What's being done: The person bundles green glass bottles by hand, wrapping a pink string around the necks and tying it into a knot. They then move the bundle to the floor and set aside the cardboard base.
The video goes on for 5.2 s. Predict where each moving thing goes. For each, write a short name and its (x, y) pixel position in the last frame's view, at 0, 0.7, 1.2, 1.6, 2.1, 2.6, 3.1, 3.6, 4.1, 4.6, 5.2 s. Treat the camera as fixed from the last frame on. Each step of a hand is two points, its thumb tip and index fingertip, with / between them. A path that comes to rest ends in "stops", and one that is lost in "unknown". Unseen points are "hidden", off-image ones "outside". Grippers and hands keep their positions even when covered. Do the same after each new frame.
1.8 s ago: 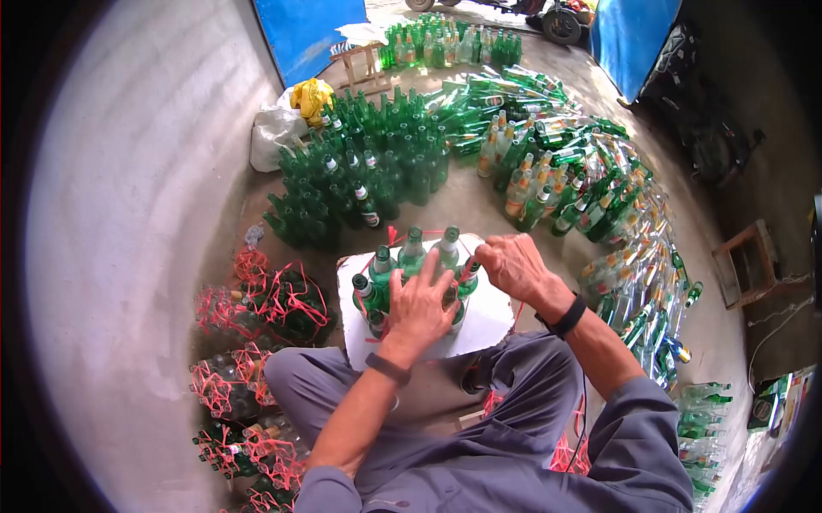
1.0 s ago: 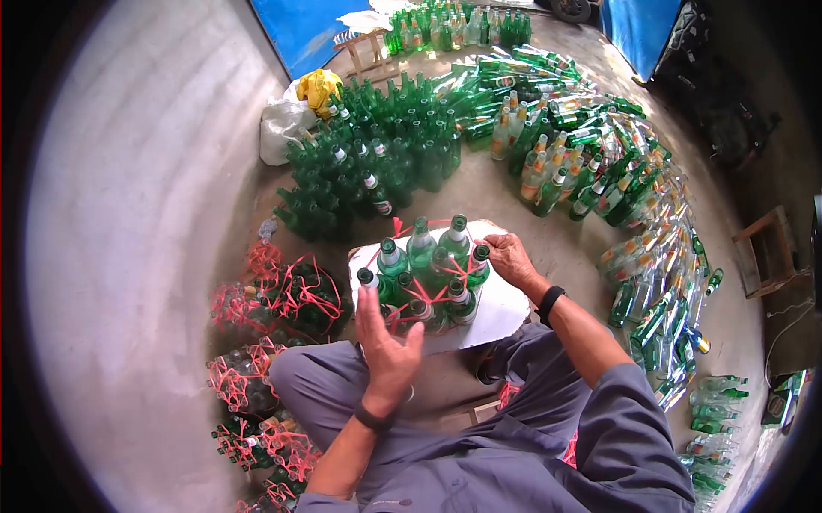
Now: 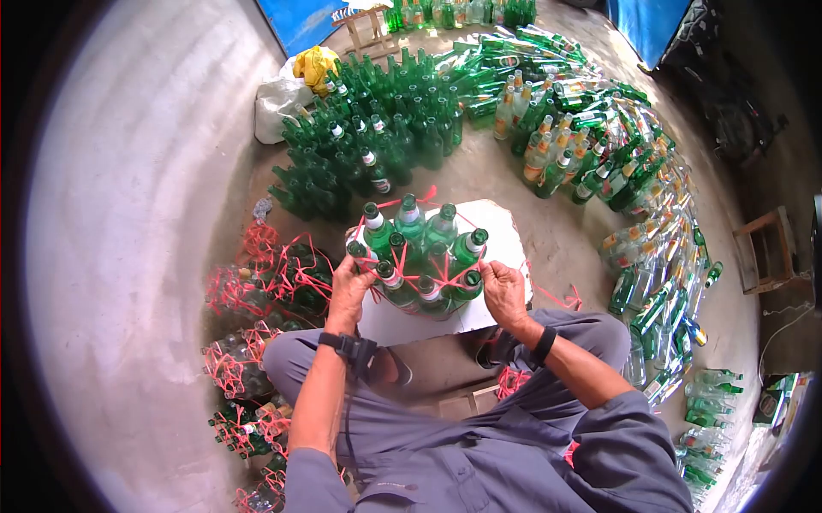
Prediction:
bundle of green glass bottles: (419, 260) (420, 259) (427, 256) (427, 254) (429, 254) (435, 255) (429, 260) stops
pink plastic string: (452, 280) (463, 271) (472, 268) (472, 267) (474, 266) (474, 266) (465, 271) (454, 266) (452, 259) (459, 261) (487, 262)
left hand: (378, 269)/(375, 257) (446, 280)/(455, 264) (449, 282)/(476, 246) (450, 282)/(478, 245) (457, 283)/(479, 250) (455, 279)/(466, 269) (449, 274)/(450, 272) (435, 261)/(432, 259) (425, 237)/(427, 237) (425, 252)/(434, 240) (480, 282)/(473, 243)
right hand: (480, 263)/(486, 282) (475, 264)/(483, 277) (475, 264)/(481, 273) (474, 266)/(478, 273) (476, 262)/(478, 272) (477, 264)/(476, 269) (481, 268)/(477, 268) (480, 264)/(477, 268) (478, 265)/(473, 271) (491, 266)/(495, 272) (503, 262)/(514, 269)

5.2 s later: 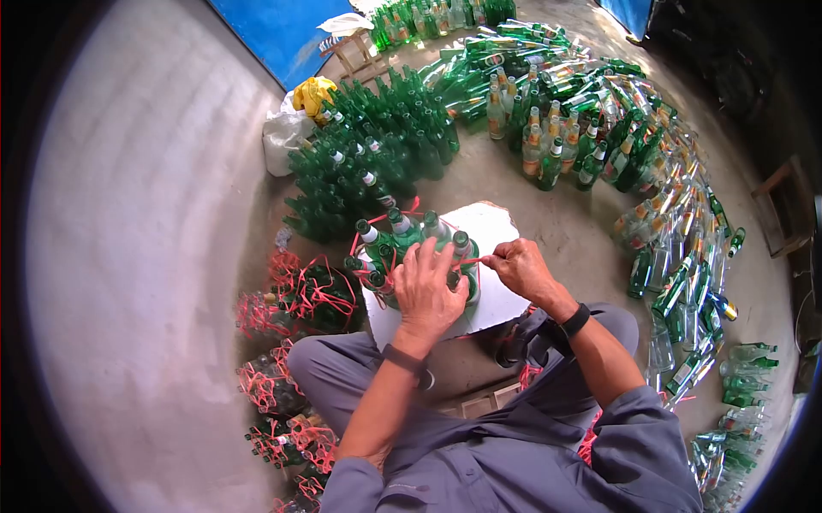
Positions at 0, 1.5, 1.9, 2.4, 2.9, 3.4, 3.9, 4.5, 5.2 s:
pink plastic string: (470, 262) (449, 233) (449, 242) (448, 255) (432, 276) (440, 269) (443, 267) (442, 264) (442, 258)
left hand: (463, 281)/(448, 245) (457, 281)/(431, 233) (444, 300)/(417, 256) (396, 287)/(377, 278) (365, 251)/(374, 241) (427, 294)/(411, 270) (446, 285)/(430, 270) (444, 280)/(429, 268) (423, 269)/(418, 257)
right hand: (485, 259)/(499, 265) (449, 225)/(461, 228) (453, 225)/(455, 236) (453, 224)/(456, 240) (445, 258)/(444, 276) (445, 262)/(443, 276) (450, 260)/(450, 278) (452, 264)/(449, 262) (443, 257)/(448, 264)

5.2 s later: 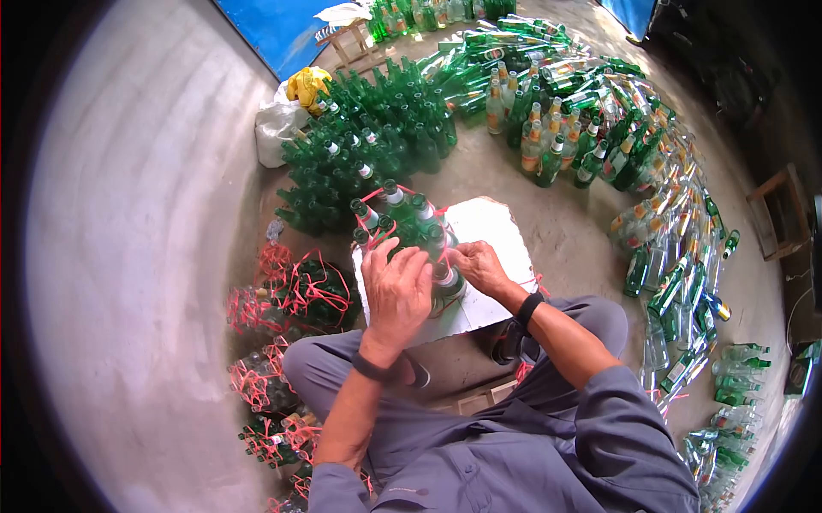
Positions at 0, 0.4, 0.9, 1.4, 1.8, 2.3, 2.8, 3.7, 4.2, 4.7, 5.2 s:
pink plastic string: (444, 255) (439, 255) (440, 257) (429, 260) (417, 261) (419, 254) (439, 260) (453, 254) (455, 249) (446, 243) (425, 225)
left hand: (429, 267)/(424, 255) (425, 263)/(433, 249) (427, 269)/(441, 252) (415, 265)/(415, 253) (393, 265)/(392, 256) (392, 243)/(394, 242) (436, 267)/(426, 243) (451, 275)/(431, 242) (448, 274)/(422, 239) (447, 273)/(419, 233) (447, 272)/(416, 228)
right hand: (446, 254)/(450, 261) (435, 256)/(460, 269) (431, 260)/(459, 268) (434, 258)/(447, 261) (434, 256)/(441, 256) (441, 255)/(449, 262) (455, 258)/(470, 266) (466, 250)/(478, 254) (467, 243)/(484, 244) (460, 236)/(476, 238) (425, 219)/(437, 215)

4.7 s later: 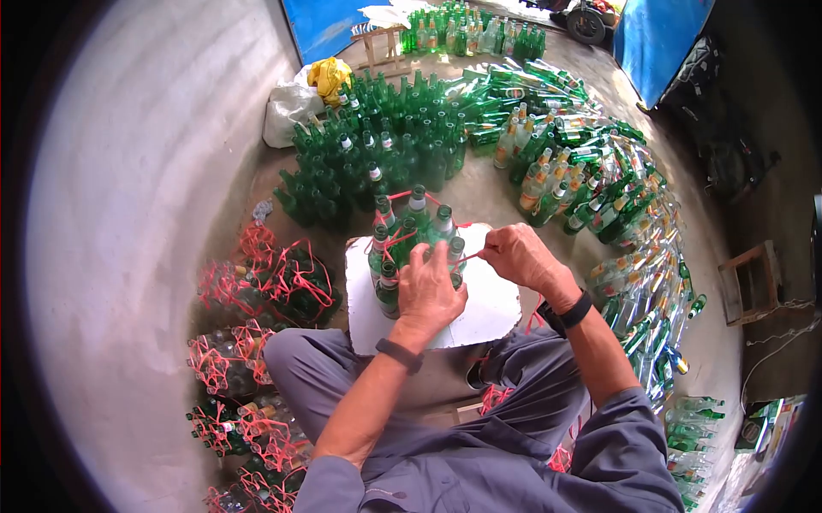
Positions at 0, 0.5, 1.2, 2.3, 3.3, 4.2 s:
pink plastic string: (469, 256) (447, 236) (467, 250) (443, 263) (436, 265) (449, 263)
left hand: (459, 286)/(443, 242) (460, 285)/(442, 237) (459, 291)/(442, 244) (431, 303)/(384, 272) (414, 257)/(418, 246) (425, 257)/(454, 219)
right hand: (484, 252)/(497, 257) (449, 230)/(461, 230) (462, 236)/(457, 247) (462, 245)/(452, 249) (451, 268)/(457, 279) (441, 261)/(453, 274)

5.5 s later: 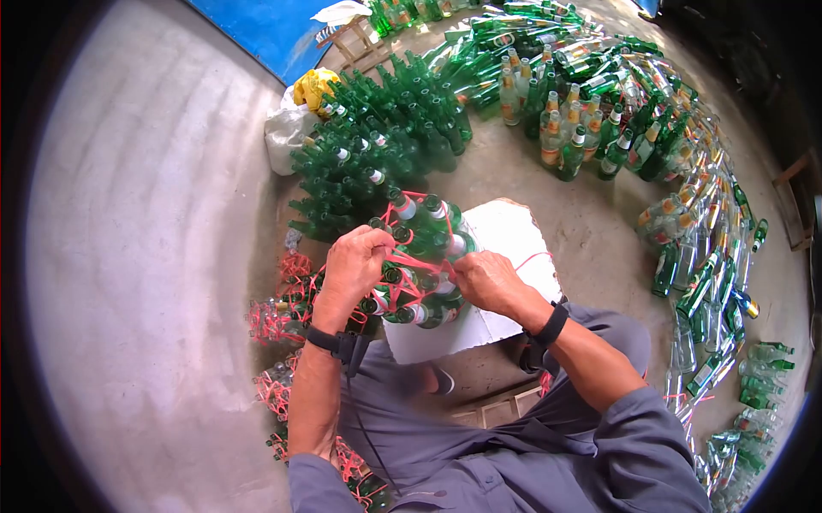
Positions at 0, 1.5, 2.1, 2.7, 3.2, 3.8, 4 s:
pink plastic string: (419, 263) (427, 254) (431, 257) (456, 267) (467, 273) (449, 259) (434, 247)
left hand: (384, 246)/(388, 244) (387, 223)/(397, 220) (392, 219)/(397, 216) (449, 288)/(428, 243) (443, 285)/(432, 246) (439, 284)/(423, 241) (438, 283)/(419, 238)
right hand: (456, 275)/(468, 280) (462, 275)/(469, 281) (470, 282)/(473, 284) (473, 280)/(482, 285) (482, 282)/(494, 293) (460, 260)/(471, 261) (438, 238)/(444, 238)

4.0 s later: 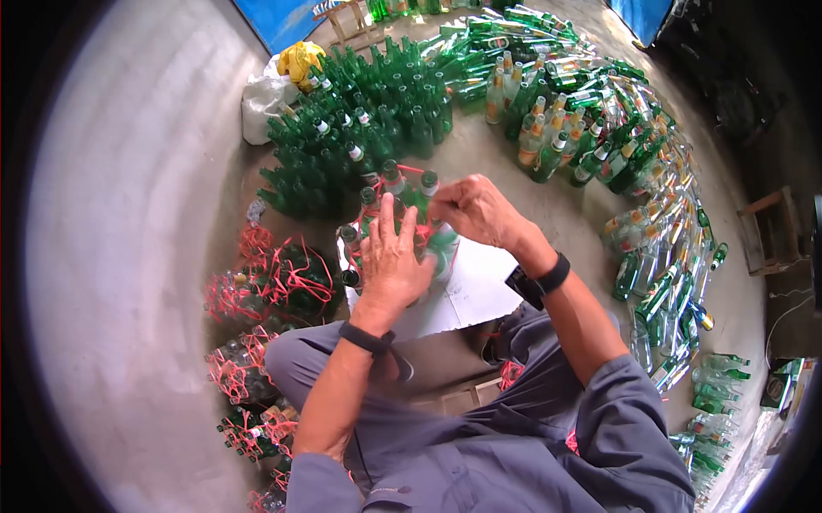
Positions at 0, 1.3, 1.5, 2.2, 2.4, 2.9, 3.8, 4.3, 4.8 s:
pink plastic string: (430, 218) (434, 224) (431, 220) (436, 232) (423, 245) (430, 238) (436, 234) (423, 235) (408, 225)
left hand: (424, 258)/(411, 210) (398, 292)/(372, 250) (391, 304)/(337, 271) (382, 282)/(323, 241) (356, 268)/(315, 210) (407, 253)/(414, 228) (433, 241)/(433, 199) (402, 238)/(404, 233) (387, 225)/(388, 200)
right hand: (437, 209)/(441, 211) (445, 201)/(443, 211) (445, 200)/(443, 212) (449, 216)/(445, 229) (439, 238)/(435, 247) (437, 235)/(445, 250) (429, 238)/(450, 257) (433, 235)/(448, 253) (435, 238)/(445, 253)

